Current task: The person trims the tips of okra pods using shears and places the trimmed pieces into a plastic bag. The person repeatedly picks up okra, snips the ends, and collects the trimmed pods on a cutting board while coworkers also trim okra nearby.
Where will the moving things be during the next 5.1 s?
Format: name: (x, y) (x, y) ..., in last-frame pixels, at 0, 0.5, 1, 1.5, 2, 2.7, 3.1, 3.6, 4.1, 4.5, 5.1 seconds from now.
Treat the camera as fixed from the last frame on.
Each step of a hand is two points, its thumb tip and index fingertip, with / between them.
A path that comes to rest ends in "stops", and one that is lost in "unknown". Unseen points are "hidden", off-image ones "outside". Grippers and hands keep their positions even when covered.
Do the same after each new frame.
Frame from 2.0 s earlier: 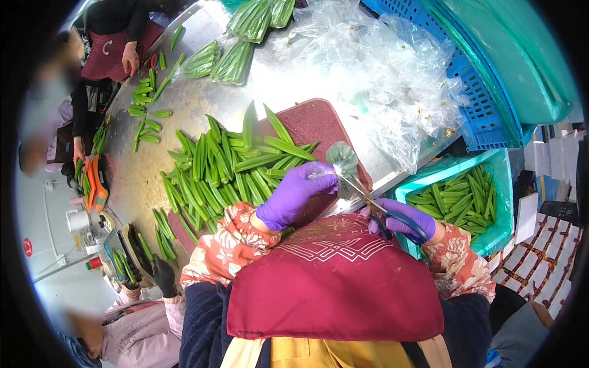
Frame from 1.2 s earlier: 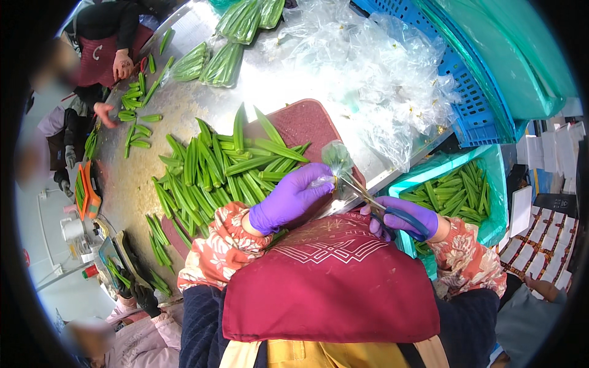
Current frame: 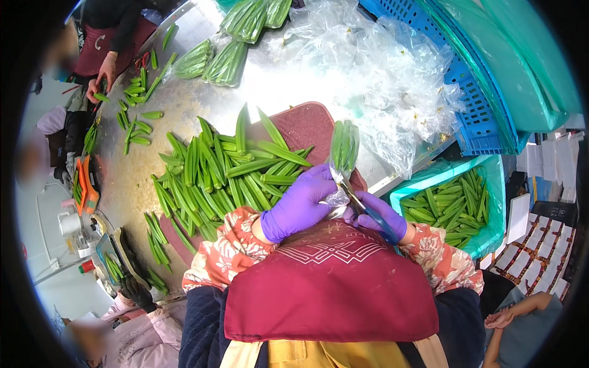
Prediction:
blue-handled scissors: (362, 206) (361, 203) (362, 207) (363, 203) (361, 197) (404, 167) (354, 204) (348, 200) (353, 205) (363, 216) (400, 150)
clear plastic okra bag: (342, 161) (345, 162) (340, 160) (343, 161) (340, 162) (321, 169) (326, 161) (341, 167) (336, 165) (337, 172) (335, 181)
left hand: (342, 201)/(346, 194) (346, 208)/(346, 203) (344, 203)/(348, 193) (332, 200)/(339, 192) (326, 199)/(333, 198) (300, 189)/(313, 168) (303, 184)/(321, 163) (325, 197)/(339, 180) (320, 198)/(336, 191) (320, 208)/(334, 201) (307, 208)/(324, 189)
right hand: (357, 221)/(345, 203) (359, 222)/(348, 202) (355, 222)/(350, 194) (359, 218)/(351, 197) (363, 222)/(348, 205) (401, 196)/(381, 177) (361, 226)/(344, 218) (340, 217)/(328, 201) (352, 224)/(342, 208) (364, 237)/(354, 228) (392, 164)/(396, 143)

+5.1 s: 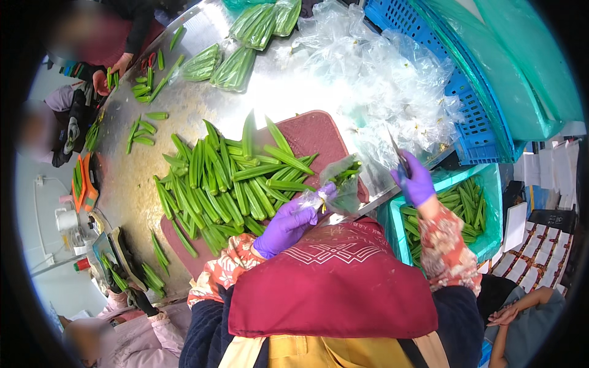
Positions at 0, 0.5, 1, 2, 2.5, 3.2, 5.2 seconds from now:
blue-handled scissors: (401, 158) (387, 158) stops
clear plastic okra bag: (341, 186) (319, 178) (279, 211) (221, 205) (241, 178) (210, 179) hidden
left hand: (314, 212)/(329, 194) (310, 216)/(321, 200) (273, 240)/(279, 223) (195, 208)/(209, 208) (232, 208)/(213, 189) (190, 202)/(187, 194) (285, 228)/(284, 223)
right hand: (393, 171)/(397, 152) (341, 203)/(327, 172) (292, 222)/(291, 215) (287, 153)/(281, 147) (273, 202)/(289, 197) (263, 213)/(262, 232) (425, 97)/(425, 94)

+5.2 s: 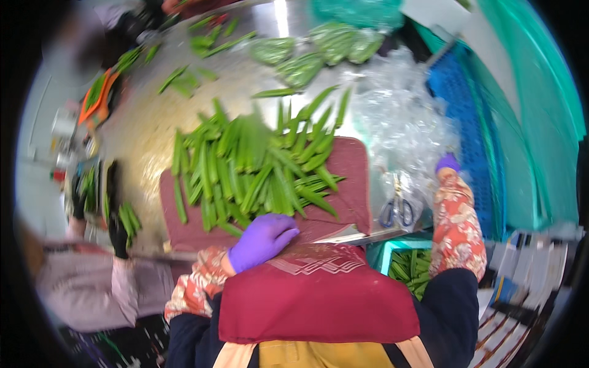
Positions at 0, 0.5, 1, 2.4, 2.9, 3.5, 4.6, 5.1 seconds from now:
short okra pod: (266, 248) (266, 248) (266, 248) (226, 241) (197, 236) (210, 241) (205, 244) (165, 238)
green okra pod: hidden (236, 224) (236, 224) (236, 224) (236, 224) (225, 243) (198, 242) (157, 228)
left hand: (296, 232)/(294, 227) (268, 254)/(267, 249) (212, 245)/(213, 243) (220, 241)/(235, 231) (203, 233)/(213, 224) (220, 243)/(235, 229) (207, 230)/(225, 222) (169, 216)/(178, 209)
right hand: (437, 161)/(438, 158) (483, 141)/(480, 133) (305, 236)/(306, 232) (240, 250)/(227, 253) (264, 241)/(274, 231) (258, 256)/(248, 258) (240, 252)/(233, 254) (256, 243)/(256, 229)

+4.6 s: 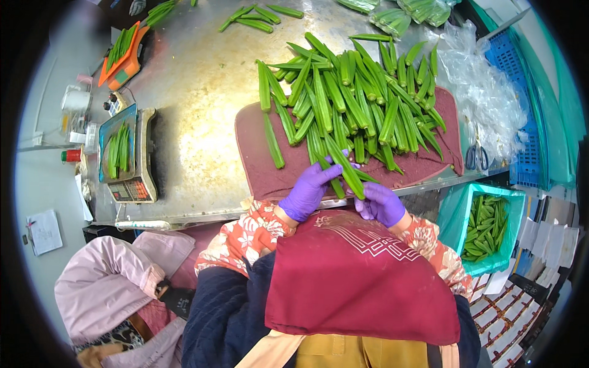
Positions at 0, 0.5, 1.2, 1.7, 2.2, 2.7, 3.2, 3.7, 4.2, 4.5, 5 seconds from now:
short okra pod: (331, 178) (265, 176) (220, 156) (220, 156) hidden hidden hidden hidden hidden hidden hidden
green okra pod: (345, 168) (278, 154) (206, 140) (206, 140) (206, 140) hidden hidden hidden hidden hidden hidden
slim okra pod: (364, 175) (364, 175) (345, 177) (276, 149) (303, 156) (301, 146) (321, 154) (323, 156) (257, 145) (234, 150) hidden
long okra pod: (273, 141) (273, 141) (273, 141) (273, 141) (314, 150) (326, 161) (339, 156) (337, 155) hidden hidden hidden
left hand: (337, 160)/(348, 154) (269, 147)/(277, 142) (324, 173)/(330, 151) (279, 142)/(264, 137) (313, 153)/(319, 144) (313, 142)/(317, 131) (333, 152)/(339, 141) (336, 154)/(342, 142) (262, 158)/(251, 144) (242, 163)/(232, 153) (287, 99)/(283, 99)
right hand: (365, 188)/(351, 193) (366, 182)/(367, 167) (356, 175)/(344, 197) (343, 183)/(335, 191) (327, 173)/(324, 174) (346, 178)/(329, 182) (360, 167)/(334, 176) (357, 175)/(337, 187) (373, 142)/(393, 113) (415, 144)/(421, 129) (428, 153)/(429, 134)

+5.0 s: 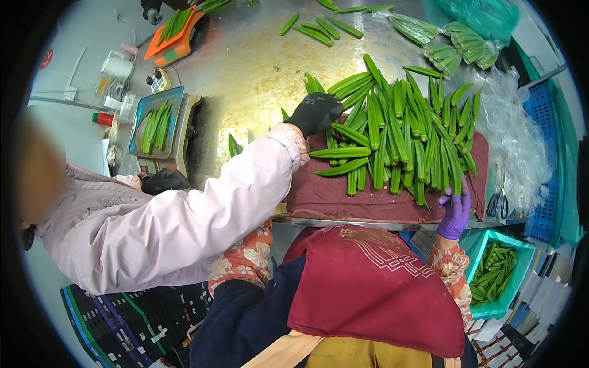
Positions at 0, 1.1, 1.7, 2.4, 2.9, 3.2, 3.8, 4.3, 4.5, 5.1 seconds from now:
curved okra pod: (454, 167) (441, 172) (433, 172) (433, 170) (432, 172) (429, 173) (425, 174) (415, 175) (411, 177) (404, 174)
left hand: (337, 117)/(334, 116) (297, 152)/(297, 151) (238, 160)/(216, 152) (245, 176)/(219, 158) (236, 171)/(215, 155) (245, 150)/(229, 139) (289, 142)/(266, 129) (298, 147)/(277, 123) (295, 144)/(275, 124) (345, 147)/(345, 130)
right hand: (457, 195)/(461, 176) (450, 198)/(453, 179) (444, 197)/(445, 177) stops

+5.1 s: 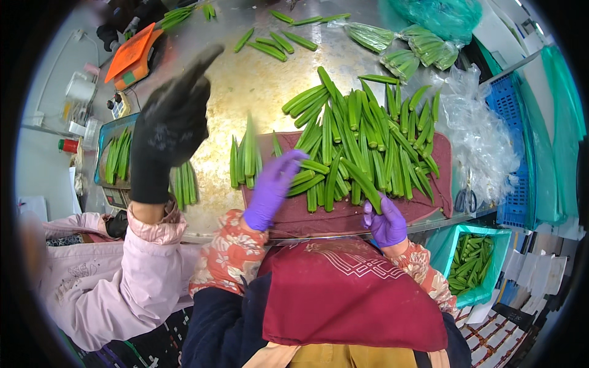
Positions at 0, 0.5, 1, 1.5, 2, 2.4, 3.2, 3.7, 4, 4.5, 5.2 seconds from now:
curved okra pod: (364, 185) (353, 198) hidden hidden hidden hidden hidden hidden hidden hidden hidden
thick okra pod: hidden hidden hidden (378, 125) (358, 177) (359, 178) (366, 191) (372, 197) (370, 206) (361, 194) hidden
left hand: (300, 166)/(300, 148) (337, 163)/(346, 162) (333, 173)/(343, 174) (329, 182)/(338, 182) (339, 161)/(361, 173) (343, 179)/(354, 176) (360, 209)/(364, 196) (362, 219)/(373, 206) (363, 224)/(378, 215) (363, 206)/(373, 199) (359, 210)/(366, 213)
right hand: (386, 200)/(369, 190) (370, 218)/(360, 209) (450, 220)/(444, 212) (376, 141)/(386, 125) (391, 181)/(385, 167) (419, 185)/(432, 162) (385, 183)/(372, 174) (384, 189)/(374, 179) (383, 195)/(376, 180) (378, 213)/(372, 209) (408, 209)/(417, 200)

